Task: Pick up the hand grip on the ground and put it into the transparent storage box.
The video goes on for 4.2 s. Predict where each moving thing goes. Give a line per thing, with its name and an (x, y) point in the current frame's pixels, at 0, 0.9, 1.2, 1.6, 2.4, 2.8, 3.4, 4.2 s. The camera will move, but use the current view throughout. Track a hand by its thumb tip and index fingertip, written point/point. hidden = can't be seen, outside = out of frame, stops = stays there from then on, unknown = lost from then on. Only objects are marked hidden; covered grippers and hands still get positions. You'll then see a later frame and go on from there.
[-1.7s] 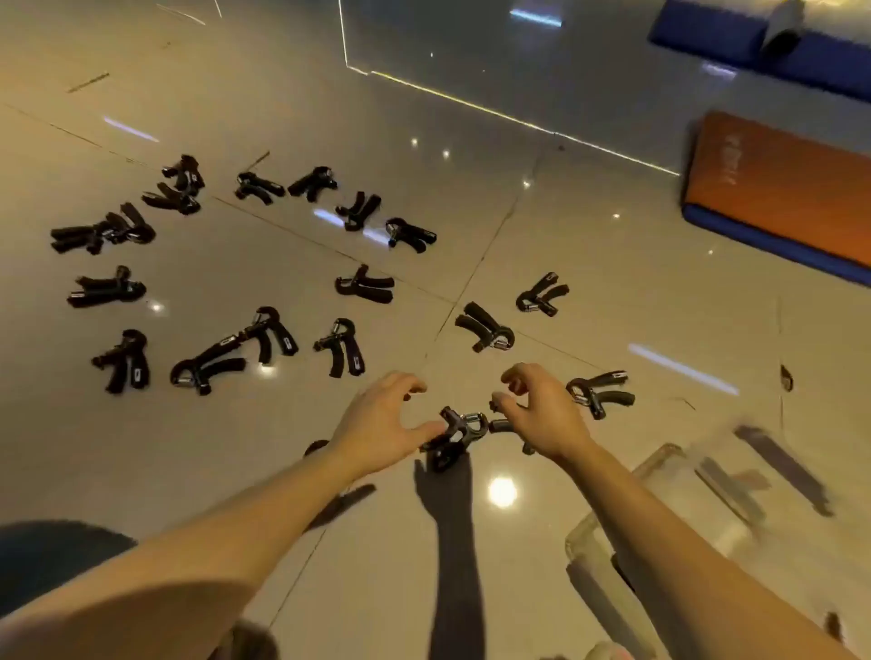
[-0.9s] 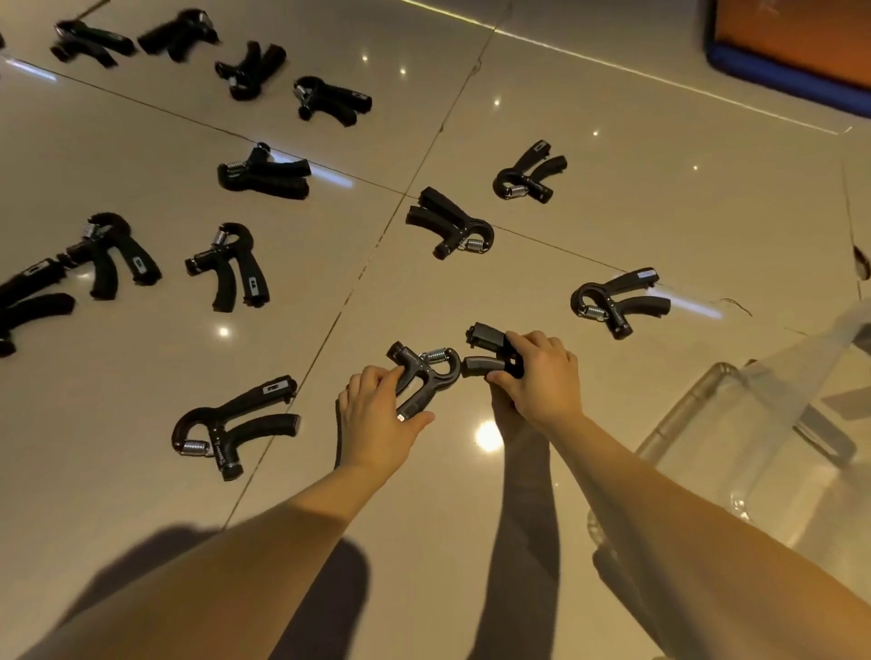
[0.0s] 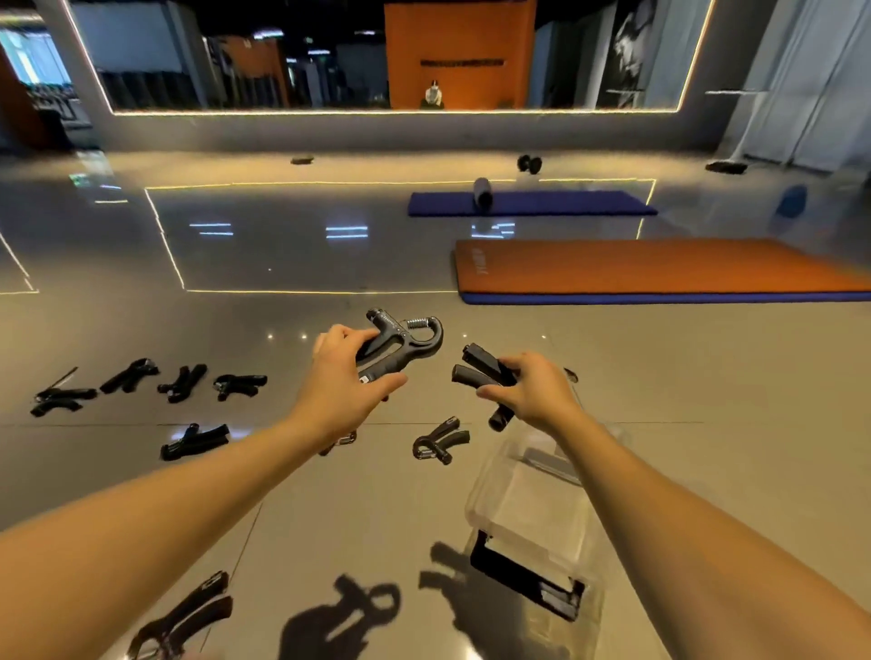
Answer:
black hand grip: (490, 382) (547, 462) (542, 475) (544, 478) (535, 433) stops
black hand grip: (399, 343) (495, 400) (507, 405) (511, 406) (521, 409) (533, 428) (548, 488) (541, 507)
left hand: (405, 374)/(381, 332) (489, 422)/(488, 388) (499, 425)/(501, 395) (504, 425)/(507, 396) (516, 429)/(520, 390) (526, 446)/(538, 401) (507, 462)/(528, 403) (501, 463)/(526, 405)
right hand: (475, 390)/(487, 371) (536, 465)/(552, 445) (534, 479)/(543, 462) (544, 483)/(551, 463) (519, 419)/(538, 394) (523, 447)/(548, 411) (545, 509)/(565, 492) (550, 530)/(557, 505)

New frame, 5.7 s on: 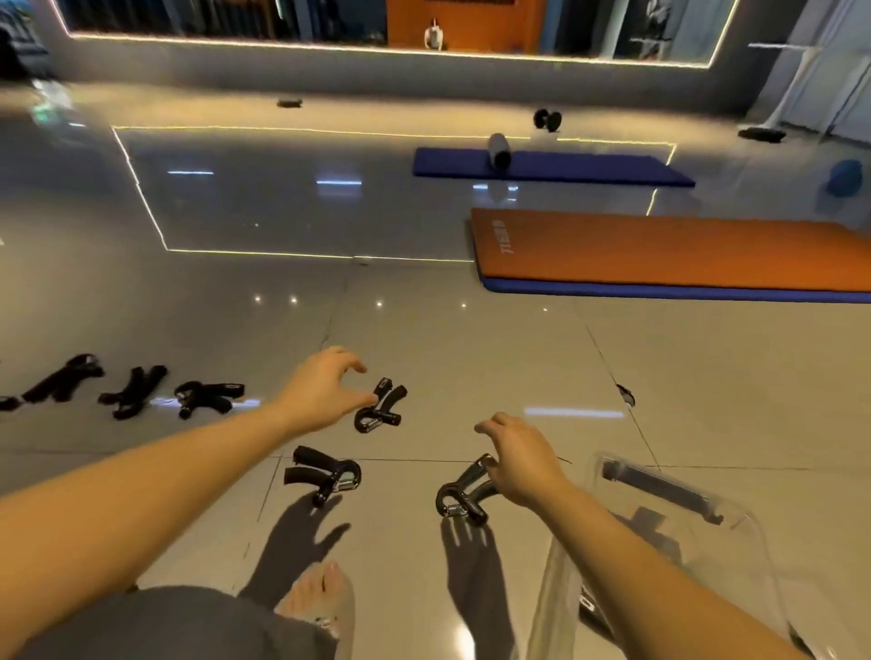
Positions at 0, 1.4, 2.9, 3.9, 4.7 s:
black hand grip: (381, 406) (418, 429) (619, 513) (573, 517) (578, 525)
black hand grip: (465, 494) (474, 471) (705, 516) (645, 549) (641, 544)
left hand: (377, 396)/(369, 366) (432, 433)/(418, 408) (638, 487)/(595, 427) (556, 530)/(515, 457) (540, 531)/(551, 481)
right hand: (483, 456)/(475, 420) (473, 489)/(492, 477) (709, 548)/(724, 499) (650, 574)/(663, 529) (651, 571)/(657, 519)

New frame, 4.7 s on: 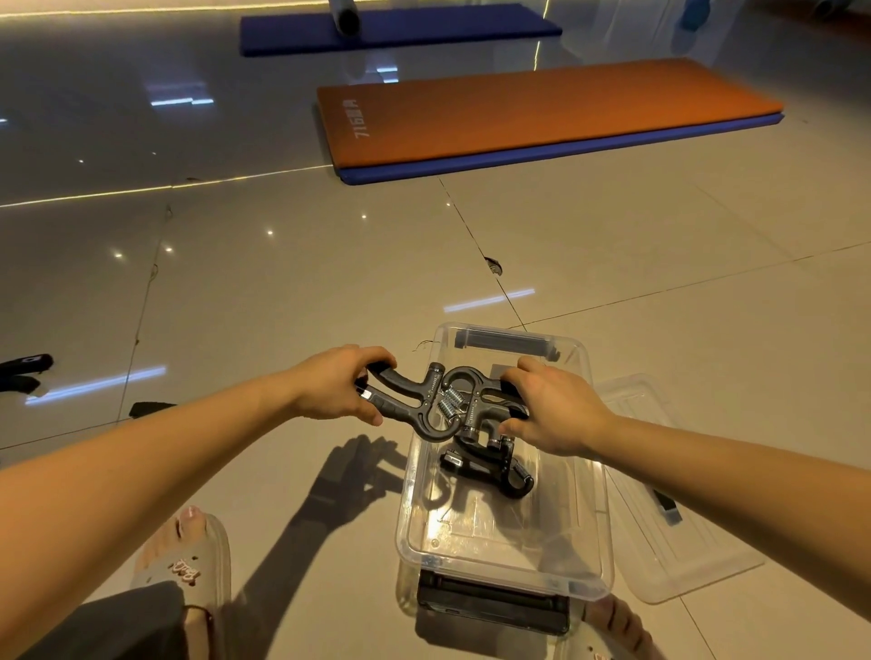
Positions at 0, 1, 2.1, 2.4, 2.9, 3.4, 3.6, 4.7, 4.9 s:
black hand grip: (415, 400) (518, 508) (496, 534) (499, 537) (499, 537) (499, 537) (499, 537) hidden hidden
black hand grip: (480, 400) (541, 375) (540, 373) (545, 373) (514, 336) (478, 398) (492, 374) (507, 532) (505, 534)
left hand: (384, 417)/(395, 365) (503, 530)/(502, 497) (479, 543)/(478, 509) (519, 472)/(507, 441) (501, 346)/(500, 343) (482, 359)/(488, 351) (500, 382)/(475, 327) (494, 553)/(497, 505) (491, 554)/(494, 512)
right hand: (491, 422)/(498, 373) (555, 403)/(568, 358) (555, 398)/(566, 354) (559, 397)/(569, 355) (515, 358)/(539, 329) (523, 353)/(520, 354) (540, 348)/(535, 355) (576, 429)/(585, 374) (576, 429)/(585, 373)

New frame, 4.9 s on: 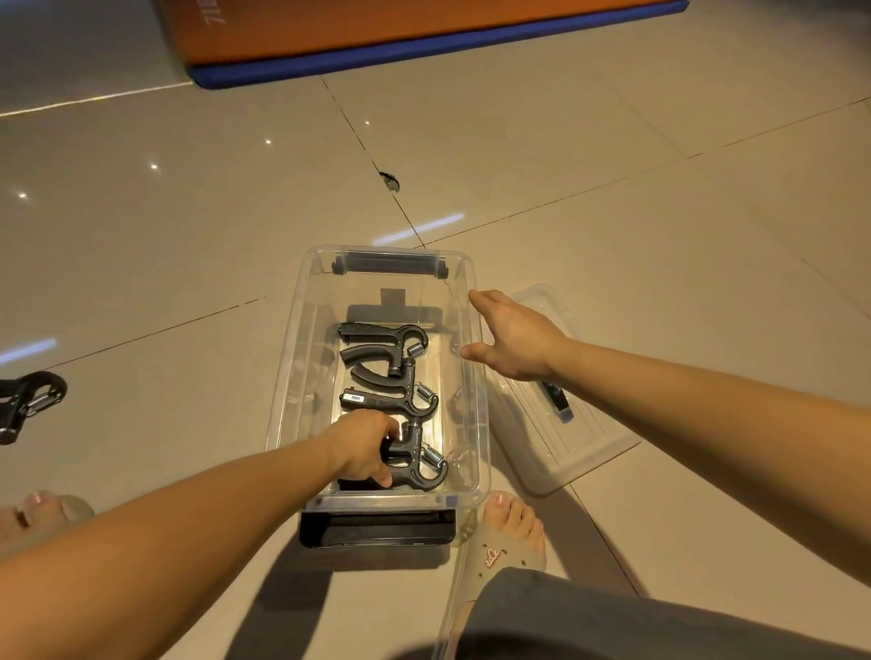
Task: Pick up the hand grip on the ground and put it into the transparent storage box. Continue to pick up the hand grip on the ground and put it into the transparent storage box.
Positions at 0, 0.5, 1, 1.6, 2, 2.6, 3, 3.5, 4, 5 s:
black hand grip: (27, 401) (27, 401) (27, 401) (27, 401) (27, 401) outside outside (35, 264) (339, 254) (474, 291)
black hand grip: hidden hidden hidden outside outside outside outside outside (193, 243) (404, 377)
left hand: (391, 481)/(396, 440) (394, 482)/(389, 441) (395, 455)/(396, 399) outside outside outside outside outside (159, 296)/(167, 220) (379, 396)/(402, 362)
right hand: (460, 346)/(470, 288) (459, 347)/(469, 287) (452, 342)/(466, 280) outside outside outside outside/(1, 421) outside (316, 283)/(326, 223) (463, 298)/(472, 260)

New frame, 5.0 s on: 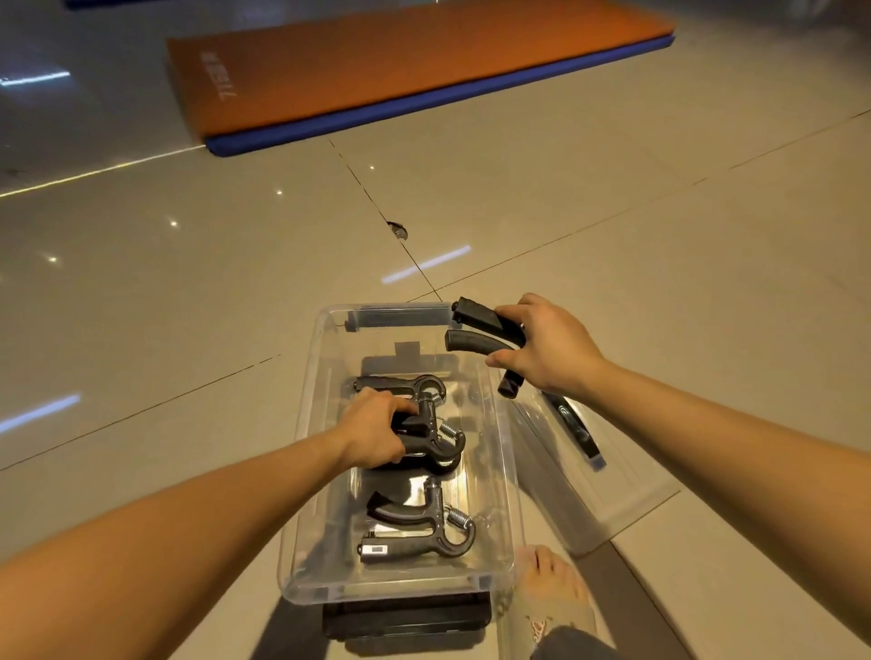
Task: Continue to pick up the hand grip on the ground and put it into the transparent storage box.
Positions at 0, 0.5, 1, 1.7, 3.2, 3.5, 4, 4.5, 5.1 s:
black hand grip: (491, 342) (485, 347) (481, 349) (461, 344) (412, 401) (416, 402) (415, 400) (407, 402) (407, 402)
black hand grip: (425, 434) (428, 449) (427, 451) (416, 456) stops
left hand: (400, 458)/(421, 417) (407, 457)/(421, 417) (413, 480)/(408, 440) (425, 363)/(408, 300) (386, 402)/(390, 376) (390, 407)/(396, 374) (389, 407)/(391, 371) (406, 388)/(392, 338) unknown
right hand: (482, 352)/(488, 312) (478, 356)/(484, 315) (475, 357)/(482, 313) (455, 357)/(457, 307) (485, 347)/(483, 305) (486, 348)/(483, 305) (486, 347)/(483, 305) (474, 338)/(480, 305) outside

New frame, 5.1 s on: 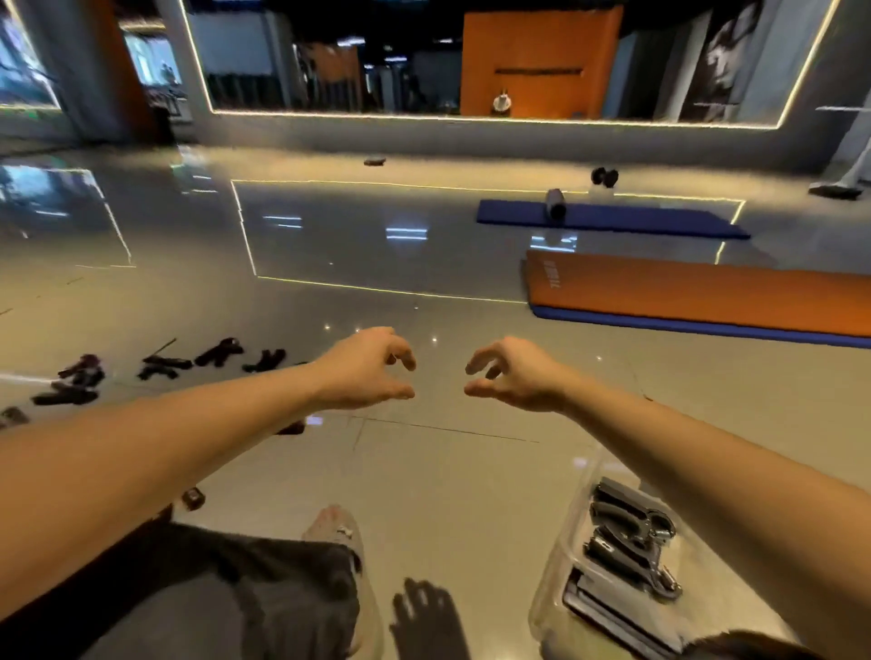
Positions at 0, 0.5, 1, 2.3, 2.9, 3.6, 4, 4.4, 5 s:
black hand grip: hidden (210, 620) (210, 620) (219, 503) (361, 432) (697, 498) (726, 499) (699, 504) (689, 505)
black hand grip: hidden (55, 563) (55, 563) (94, 511) (253, 396) (542, 451) (579, 448) (597, 466) (605, 468)
left hand: (418, 391)/(417, 368) (26, 508)/(36, 480) outside (105, 519)/(101, 485) (267, 406)/(266, 344) (592, 475)/(556, 416) (617, 461)/(596, 417) (622, 475)/(606, 435) (628, 478)/(633, 426)
right hand: (462, 387)/(466, 372) (169, 496)/(181, 470) (172, 602)/(179, 571) (232, 510)/(235, 487) (384, 447)/(378, 410) (743, 537)/(728, 492) (760, 526)/(748, 490) (723, 523)/(717, 493) (708, 525)/(706, 490)

